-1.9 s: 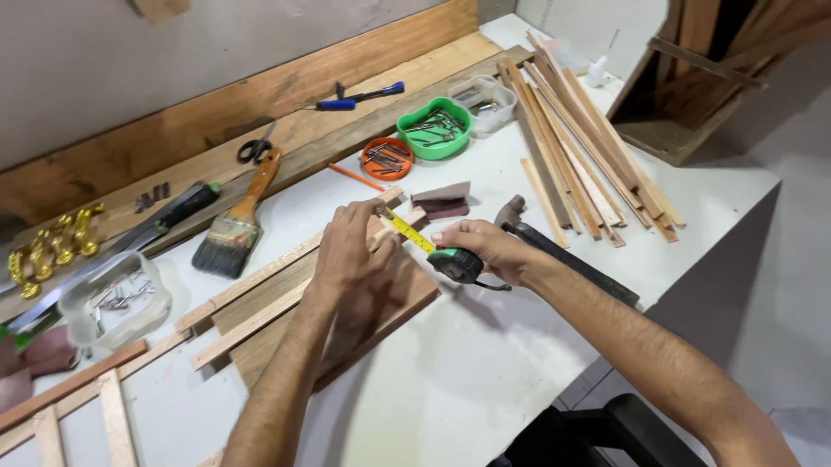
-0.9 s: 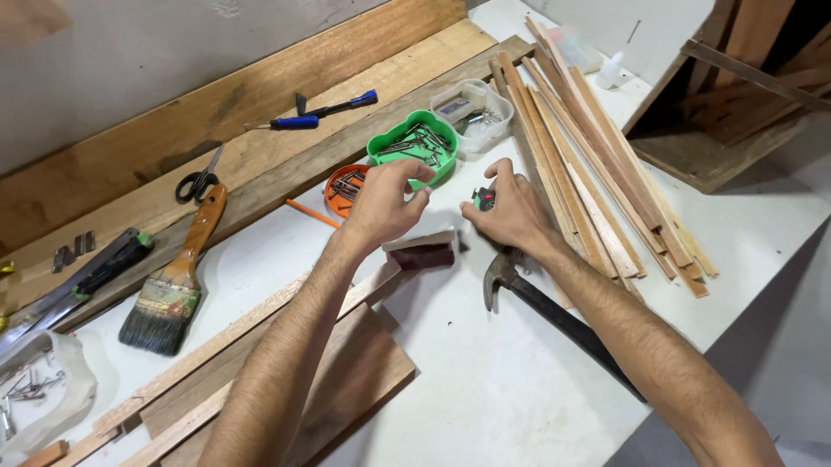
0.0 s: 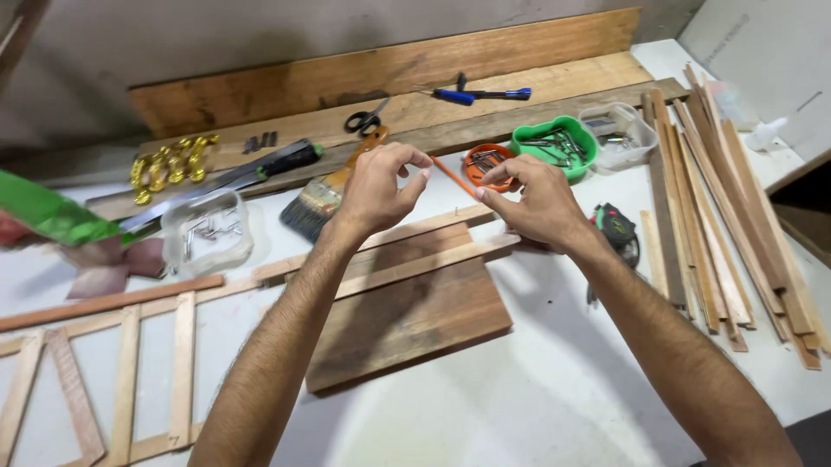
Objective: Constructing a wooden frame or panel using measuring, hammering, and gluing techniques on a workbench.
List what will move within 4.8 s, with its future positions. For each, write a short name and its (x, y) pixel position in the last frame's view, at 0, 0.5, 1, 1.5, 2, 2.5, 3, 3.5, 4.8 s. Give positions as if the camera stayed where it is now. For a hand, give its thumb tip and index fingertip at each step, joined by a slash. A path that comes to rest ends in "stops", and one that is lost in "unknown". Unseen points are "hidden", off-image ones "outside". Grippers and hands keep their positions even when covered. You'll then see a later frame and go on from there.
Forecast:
claw hammer with black handle: (665, 325) (665, 325) (665, 325) (665, 325) (665, 325) (665, 325) (665, 325) (665, 325) (540, 244)
small steel nail: hidden hidden hidden hidden hidden (277, 196) (457, 184) (559, 236) (463, 228)
left hand: (427, 175)/(426, 167) (187, 250)/(187, 240) (152, 234)/(151, 228) (187, 215)/(194, 216) (182, 210)/(184, 209) (272, 203)/(257, 190) (456, 191)/(449, 185) (556, 235)/(550, 232) (458, 231)/(461, 229)
right hand: (481, 196)/(487, 183) (277, 229)/(288, 202) (207, 227)/(213, 222) (231, 211)/(232, 204) (239, 209)/(240, 199) (295, 206)/(293, 199) (458, 197)/(465, 202) (585, 273)/(596, 270) (517, 250)/(524, 240)

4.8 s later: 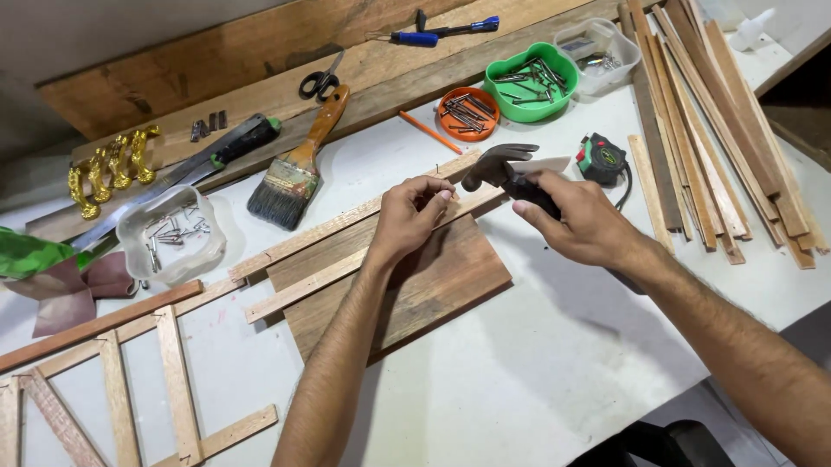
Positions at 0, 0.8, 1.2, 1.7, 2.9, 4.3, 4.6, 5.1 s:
claw hammer with black handle: (545, 200) (522, 197) (526, 199) (518, 205) (502, 229) (564, 240) (525, 244) (506, 224)
pale wooden strip with nails: (377, 254) (370, 261) (368, 259) (370, 258) (372, 253) (357, 258) (367, 260) (369, 254)
small steel nail: (453, 189) (451, 204) (441, 197) (436, 216) (428, 220) (420, 225) (434, 226) (432, 221)
left hand: (448, 194)/(450, 191) (450, 210)/(453, 207) (441, 195)/(444, 195) (435, 220)/(434, 218) (433, 226)/(433, 221) (407, 237)/(397, 215) (436, 233)/(427, 233) (431, 227)/(423, 234)
right hand: (519, 209)/(525, 196) (499, 206)/(504, 189) (505, 208)/(507, 187) (495, 213)/(497, 192) (478, 234)/(479, 211) (543, 246)/(539, 214) (502, 247)/(495, 222) (486, 229)/(480, 204)

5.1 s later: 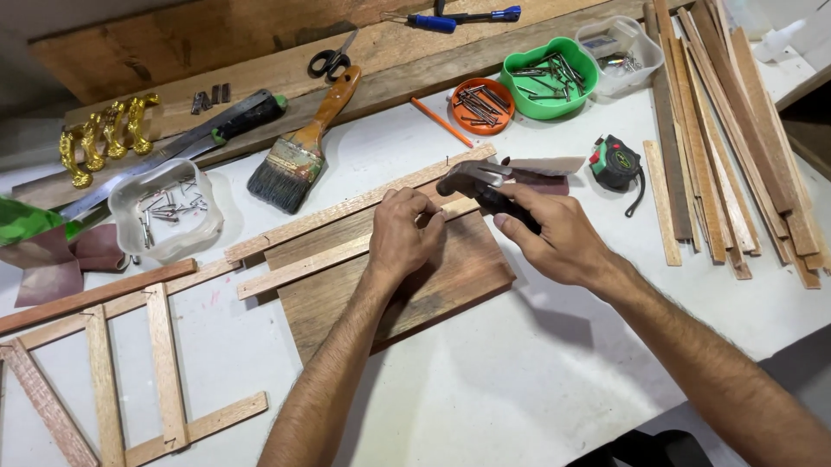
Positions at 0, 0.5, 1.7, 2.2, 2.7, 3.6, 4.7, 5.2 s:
claw hammer with black handle: (522, 217) (520, 221) (579, 237) (583, 260) (589, 271) stops
left hand: (440, 215)/(431, 221) (446, 212)/(433, 220) (440, 227)/(431, 214) (408, 242)/(396, 220) (256, 302)/(241, 282) (258, 310)/(248, 296) (547, 195)/(547, 167) (555, 161)/(550, 150)
right hand: (500, 220)/(495, 193) (499, 222)/(493, 195) (560, 244)/(560, 223) (527, 259)/(525, 239) (345, 286)/(331, 247) (342, 270)/(346, 254) (621, 221)/(624, 196) (600, 198)/(629, 128)

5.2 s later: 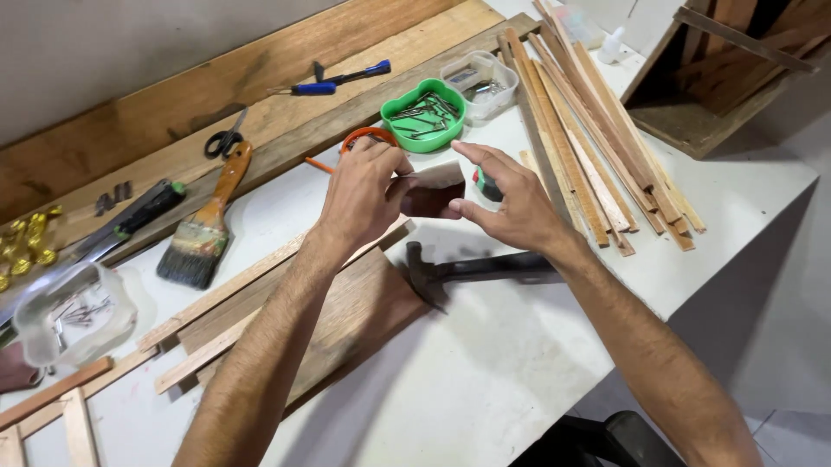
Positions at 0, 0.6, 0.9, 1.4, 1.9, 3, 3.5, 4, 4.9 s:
folded sandpaper with printed backing: (431, 189) (271, 256) (220, 301) (276, 251) (412, 222) (482, 217) stops
rectangular brown wooden board: (305, 324) (305, 324) (305, 324) (305, 324) (305, 324) (308, 320) (302, 321) (313, 313) (322, 305)
pale wooden strip with nails: (286, 305) (286, 305) (286, 305) (286, 305) (286, 305) (303, 287) (291, 291) (296, 296) (311, 301)
pale wooden strip with nails: (260, 269) (260, 269) (260, 269) (260, 269) (260, 269) (281, 258) (256, 271) (248, 290) (255, 315)
small steel nail: hidden hidden hidden hidden hidden (356, 248) (330, 241) (309, 230) (283, 231)
left hand: (412, 183)/(402, 175) (261, 316)/(225, 282) (177, 332)/(144, 305) (244, 257)/(251, 266) (391, 224)/(379, 214) (276, 249)/(265, 269) (255, 265)/(241, 290) (250, 288)/(244, 285) (224, 255)/(183, 234)
right hand: (453, 206)/(453, 143) (296, 258)/(274, 262) (235, 286)/(200, 297) (259, 235)/(244, 219) (408, 208)/(400, 200) (387, 338)/(366, 316) (388, 315)/(364, 297) (390, 262)/(390, 239) (315, 220)/(317, 196)

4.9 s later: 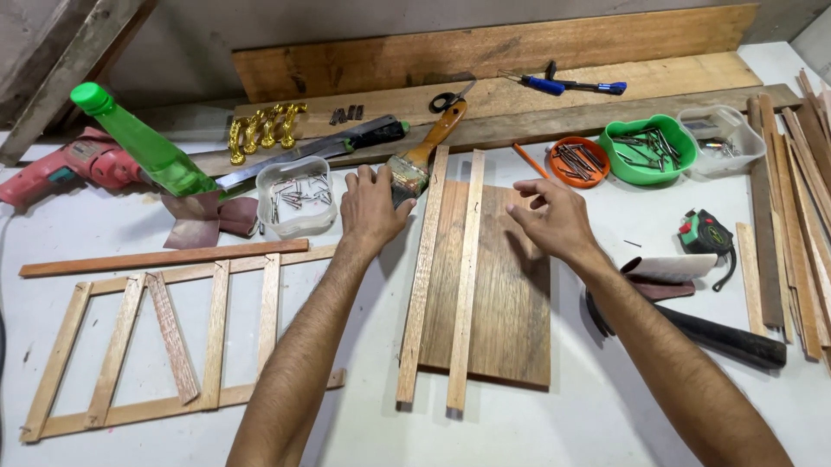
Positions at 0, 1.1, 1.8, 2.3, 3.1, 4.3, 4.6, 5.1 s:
paintbrush with orange handle: (417, 158) (501, 200) (552, 174) (567, 187) (476, 166) (589, 138) (444, 158) (327, 272)
left hand: (412, 206)/(387, 173) (475, 238)/(466, 214) (524, 206)/(513, 189) (525, 233)/(518, 199) (452, 198)/(448, 167) (538, 165)/(552, 121) (419, 201)/(404, 141) (324, 304)/(311, 269)
right hand: (511, 208)/(520, 186) (499, 223)/(486, 205) (538, 207)/(536, 184) (547, 224)/(541, 208) (465, 200)/(467, 171) (561, 167)/(567, 134) (454, 167)/(467, 141) (339, 276)/(353, 263)

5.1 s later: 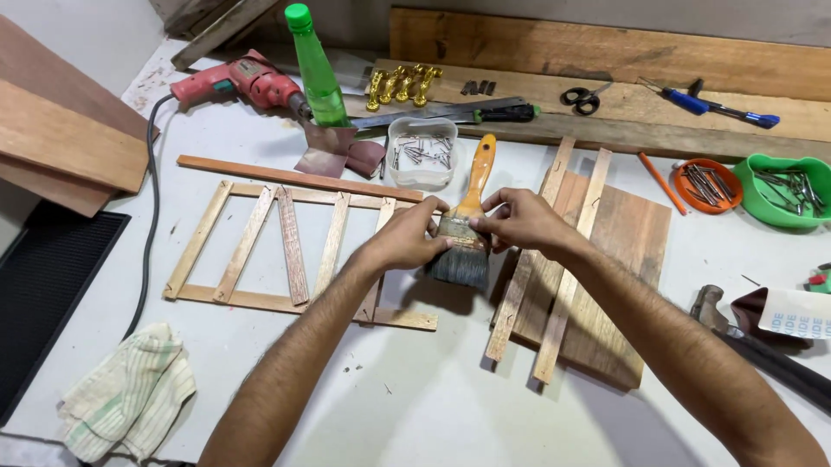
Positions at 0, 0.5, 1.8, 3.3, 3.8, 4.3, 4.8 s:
folded sandpaper with printed backing: (783, 315) (783, 315) (783, 315) (783, 315) (820, 332) (733, 252) (594, 244)
paintbrush with orange handle: (469, 214) (481, 233) stops
rectangular brown wooden board: (587, 272) (587, 272) (610, 249) (620, 236) stops
pale wooden strip with nails: (574, 259) (574, 259) (592, 241) (601, 226) stops
pale wooden strip with nails: (531, 246) (531, 246) (548, 231) (557, 213) stops
small steel nail: (595, 201) hidden (613, 175) hidden hidden hidden (607, 160)
left hand: (454, 243)/(447, 209) (532, 228)/(517, 192) (549, 213)/(540, 211) (666, 238)/(665, 208) (791, 333)/(791, 292) (710, 230)/(715, 214) (569, 258)/(584, 257)
right hand: (473, 222)/(483, 216) (563, 216)/(572, 206) (663, 231)/(675, 225) (757, 275)/(767, 259) (822, 347)/outside (732, 261)/(726, 235) (606, 276)/(600, 241)

